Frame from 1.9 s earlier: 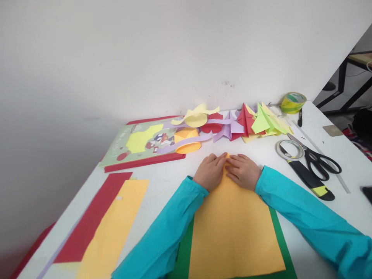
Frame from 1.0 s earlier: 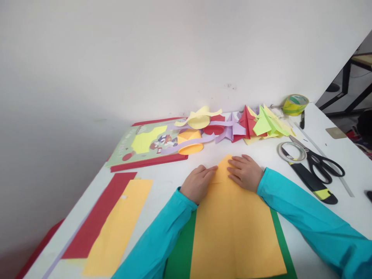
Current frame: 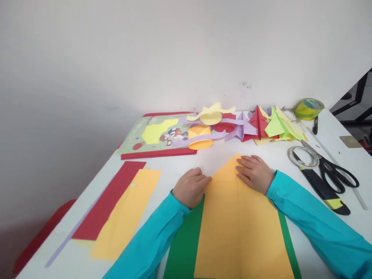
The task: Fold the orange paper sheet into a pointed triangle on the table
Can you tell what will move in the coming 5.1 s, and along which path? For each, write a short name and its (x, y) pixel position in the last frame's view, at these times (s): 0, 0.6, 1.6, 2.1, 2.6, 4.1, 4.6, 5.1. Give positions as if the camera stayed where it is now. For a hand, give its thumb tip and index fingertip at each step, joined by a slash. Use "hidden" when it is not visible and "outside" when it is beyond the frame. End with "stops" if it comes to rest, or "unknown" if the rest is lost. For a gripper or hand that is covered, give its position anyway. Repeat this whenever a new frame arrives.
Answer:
left hand: (203, 182)/(213, 182) (225, 169)/(228, 158) (233, 164)/(236, 153) (232, 167)/(236, 154) (230, 171)/(233, 158) (204, 188)/(213, 178) (201, 190)/(209, 184) (217, 183)/(217, 162)

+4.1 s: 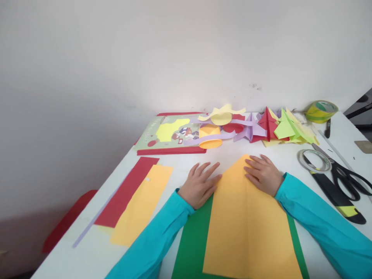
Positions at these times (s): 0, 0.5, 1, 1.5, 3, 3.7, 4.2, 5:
orange paper sheet with a pointed end: (248, 221) (248, 222) (247, 223) (247, 222) (247, 199) (247, 206) (245, 208) (240, 207)
left hand: (213, 186)/(221, 177) (210, 188)/(217, 182) (226, 181)/(226, 162) (233, 168)/(236, 157) (243, 167)/(247, 163) (247, 176)/(247, 162) stops
right hand: (247, 173)/(244, 170) (247, 173)/(244, 170) (246, 173)/(244, 170) (246, 173)/(243, 170) (259, 167)/(260, 166) (257, 171)/(268, 172) (261, 173)/(262, 169) (253, 191)/(250, 185)

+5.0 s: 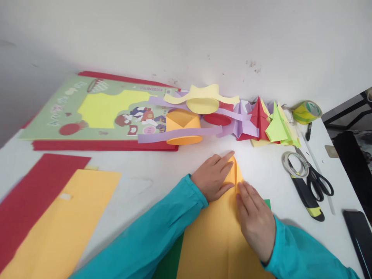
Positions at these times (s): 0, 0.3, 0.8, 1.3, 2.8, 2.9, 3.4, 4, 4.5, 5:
orange paper sheet with a pointed end: (224, 226) (223, 227) (229, 229) (226, 235) (223, 237) (223, 236) (222, 237) (222, 236) (221, 238) (220, 239)
left hand: (233, 184)/(231, 165) (232, 184)/(232, 165) (232, 184)/(232, 164) (233, 183)/(233, 164) (232, 176)/(236, 164) (234, 177)/(235, 163) stops
right hand: (241, 206)/(236, 196) (240, 203)/(234, 196) (251, 185)/(254, 183) (252, 203)/(246, 194) (238, 206)/(231, 194) (237, 207)/(231, 194) (237, 206)/(230, 195) (233, 206)/(230, 195) (233, 206)/(229, 202) (232, 209)/(227, 205)

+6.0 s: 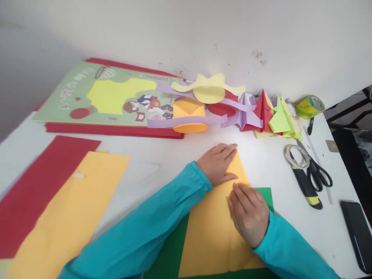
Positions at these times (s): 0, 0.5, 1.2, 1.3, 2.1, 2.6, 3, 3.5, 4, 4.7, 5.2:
left hand: (237, 177)/(236, 151) (237, 178)/(237, 151) (236, 185)/(236, 151) (236, 185)/(236, 151) (236, 184)/(235, 151) (236, 184)/(237, 151) (237, 184)/(236, 152) (236, 181)/(235, 152) (236, 181)/(235, 152) (236, 177)/(236, 152) (236, 177)/(236, 151)
right hand: (229, 200)/(230, 194) (227, 209)/(228, 205) (227, 212)/(228, 209) (227, 211)/(228, 206) (227, 209)/(228, 205) (229, 209)/(228, 204) (228, 206)/(228, 196) (228, 207)/(229, 198) (227, 207)/(229, 198) (228, 207)/(229, 198) (227, 213)/(229, 207)

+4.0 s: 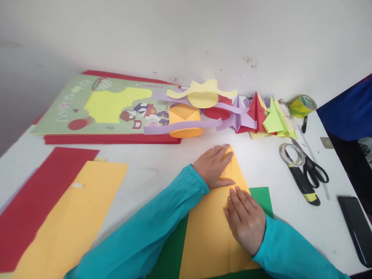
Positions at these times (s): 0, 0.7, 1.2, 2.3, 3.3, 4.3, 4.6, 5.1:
left hand: (234, 182)/(232, 154) (234, 179)/(233, 153) (233, 179)/(232, 153) (234, 181)/(232, 153) (233, 181)/(232, 153) (233, 183)/(233, 161) (233, 183)/(231, 165) (231, 169)/(234, 153)
right hand: (225, 208)/(227, 199) (226, 208)/(227, 200) (225, 214)/(227, 208) (228, 210)/(230, 198) stops

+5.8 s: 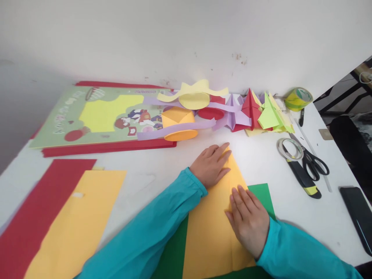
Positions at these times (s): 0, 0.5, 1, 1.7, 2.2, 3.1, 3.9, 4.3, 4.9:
left hand: (228, 168)/(229, 152) (228, 167)/(230, 152) (229, 169)/(230, 153) (228, 170)/(229, 154) (231, 182)/(229, 154) (231, 183)/(229, 154) (231, 183)/(229, 153) (231, 184)/(229, 154) (227, 185)/(227, 165)

